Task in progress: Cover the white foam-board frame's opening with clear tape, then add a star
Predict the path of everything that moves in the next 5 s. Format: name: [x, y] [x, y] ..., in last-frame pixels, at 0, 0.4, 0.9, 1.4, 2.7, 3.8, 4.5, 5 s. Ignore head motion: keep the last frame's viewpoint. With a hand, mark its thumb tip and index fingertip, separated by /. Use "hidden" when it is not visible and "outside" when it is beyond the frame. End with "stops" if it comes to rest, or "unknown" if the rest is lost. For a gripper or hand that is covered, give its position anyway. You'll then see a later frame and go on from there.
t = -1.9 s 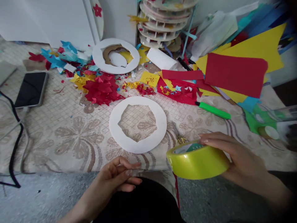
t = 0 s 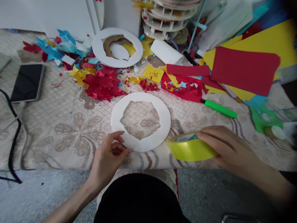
yellowish roll of clear tape: [193, 146] [190, 146] [186, 145] [182, 145] [179, 146] [176, 140] [178, 130] [179, 130]
gold-handled scissors: [187, 156] [187, 156] [187, 156] [187, 156] [187, 156] [187, 156] [188, 147] [198, 179]
left hand: [129, 147]/[124, 134] [129, 147]/[123, 133] [128, 147]/[123, 133] [128, 147]/[123, 132] [119, 141]/[120, 131] [169, 160]/[168, 135] [171, 148]/[167, 139] [169, 146]/[169, 133]
right hand: [211, 144]/[195, 135] [208, 142]/[191, 136] [202, 139]/[186, 133] [196, 140]/[179, 135] [190, 141]/[175, 135] [188, 142]/[170, 128] [194, 157]/[195, 151] [194, 190]/[194, 184]

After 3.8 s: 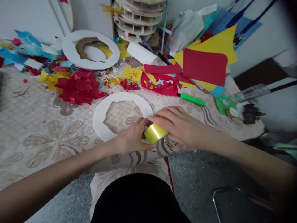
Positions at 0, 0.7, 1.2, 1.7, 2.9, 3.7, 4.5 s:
yellowish roll of clear tape: [158, 131] [159, 123] [159, 123] [161, 124] [156, 118] [173, 100] [178, 92]
gold-handled scissors: [169, 141] [172, 137] [182, 161] [160, 168] [157, 163] [183, 146] [183, 146]
left hand: [155, 150]/[152, 128] [155, 138]/[151, 132] [153, 136]/[152, 126] [156, 139]/[152, 130] [157, 125]/[152, 124] [167, 110]/[163, 109] [174, 102]/[169, 103]
right hand: [167, 129]/[150, 120] [177, 143]/[177, 138] [179, 172]/[180, 167] [154, 174]/[157, 177] [151, 160]/[153, 170] [183, 131]/[181, 128] [173, 113]/[174, 118]

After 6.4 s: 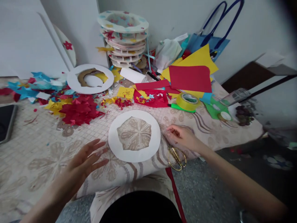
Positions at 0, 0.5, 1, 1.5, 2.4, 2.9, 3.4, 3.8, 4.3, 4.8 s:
white foam-board ring frame: [135, 135] [137, 132] [132, 131] [124, 121] [109, 106] [107, 105] [109, 106] [102, 103] [107, 104] [107, 102]
gold-handled scissors: [174, 155] [174, 155] [175, 153] [177, 116] [158, 146] [152, 144] [150, 142] [149, 152] [138, 158] [135, 157]
left hand: [102, 148]/[102, 141] [122, 137]/[119, 134] [116, 136]/[112, 131] [102, 130]/[100, 124] [105, 125]/[104, 123] [102, 124]/[105, 123] [104, 124]/[106, 123] [99, 123]/[101, 122] [99, 124]/[103, 122] [100, 124]/[104, 123]
right hand: [169, 134]/[167, 133] [172, 135]/[171, 132] [182, 161]/[178, 152] [169, 123]/[173, 122] [162, 150]/[155, 153] [153, 148]/[153, 154] [148, 146]/[152, 154] [154, 158]/[150, 162] [141, 167]/[148, 169] [132, 167]/[147, 165]

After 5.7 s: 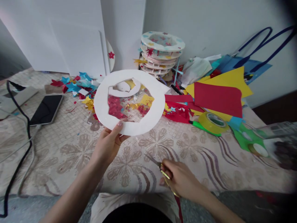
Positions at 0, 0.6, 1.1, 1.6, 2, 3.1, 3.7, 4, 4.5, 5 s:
white foam-board ring frame: [129, 102] [133, 104] [139, 113] [138, 113] [138, 112] [140, 115] [139, 114] [144, 115] [143, 117] [151, 118]
gold-handled scissors: [163, 170] [190, 150] stops
left hand: [124, 122]/[125, 120] [128, 123]/[126, 121] [128, 127]/[129, 126] [126, 127]/[129, 124] [128, 127]/[130, 124] [126, 130]/[131, 126] [125, 130]/[130, 125] [128, 131]/[132, 126] [132, 128]/[133, 127] [136, 122]/[137, 123]
right hand: [161, 175]/[166, 175] [181, 129]/[175, 133] [168, 123]/[167, 127] [175, 120]/[173, 123] [172, 122]/[169, 118] [166, 132]/[180, 102] [183, 120]/[177, 115] [174, 129]/[174, 107] [183, 109]/[178, 103] [172, 109]/[175, 102]

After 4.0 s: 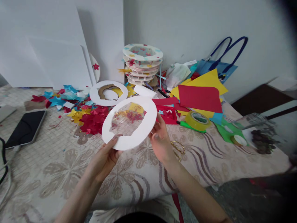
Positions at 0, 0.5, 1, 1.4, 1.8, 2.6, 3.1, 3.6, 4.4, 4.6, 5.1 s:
white foam-board ring frame: [129, 123] [130, 125] [137, 125] [144, 118] [151, 109] [150, 111] [152, 113] [150, 115] stops
left hand: [116, 140]/[120, 135] [119, 137]/[120, 136] [123, 131]/[125, 132] [114, 124]/[123, 126] [136, 136]/[136, 135] [133, 129]/[134, 130] [134, 141]/[123, 130] [141, 138]/[124, 125] [137, 136]/[120, 124] [125, 134]/[111, 121] [133, 130]/[119, 116]
right hand: [155, 134]/[156, 112] [164, 113]/[162, 108] [156, 114]/[159, 106] [165, 112]/[172, 107] [171, 114]/[173, 109] [168, 120]/[174, 114] [169, 121]/[175, 117] [169, 123]/[174, 118] stops

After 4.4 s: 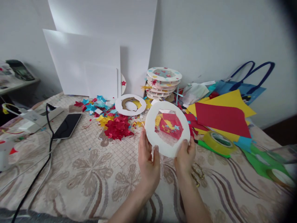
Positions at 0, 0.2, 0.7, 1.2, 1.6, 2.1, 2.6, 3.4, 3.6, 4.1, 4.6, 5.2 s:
white foam-board ring frame: [168, 129] [168, 130] [169, 129] [165, 131] [164, 131] [159, 132] [156, 133] [158, 132] [157, 134] [155, 137] [151, 139] [156, 177]
left hand: [156, 147]/[143, 132] [146, 142]/[135, 129] [152, 140]/[141, 125] [148, 135]/[144, 127] [140, 128]/[140, 135] [136, 129]/[145, 131] [157, 163]/[154, 166] [151, 159]/[148, 159] [152, 161]/[148, 160] [134, 144]/[137, 156] [130, 147]/[130, 155] [127, 152]/[134, 151]
right hand: [185, 140]/[190, 135] [186, 140]/[190, 135] [186, 140]/[192, 136] [184, 140]/[191, 136] [184, 139]/[191, 134] [178, 139]/[184, 134] [176, 139]/[181, 135] [177, 139]/[181, 136] [175, 140]/[180, 135] [177, 140]/[187, 132] [176, 142]/[188, 131] [182, 165]/[189, 141]

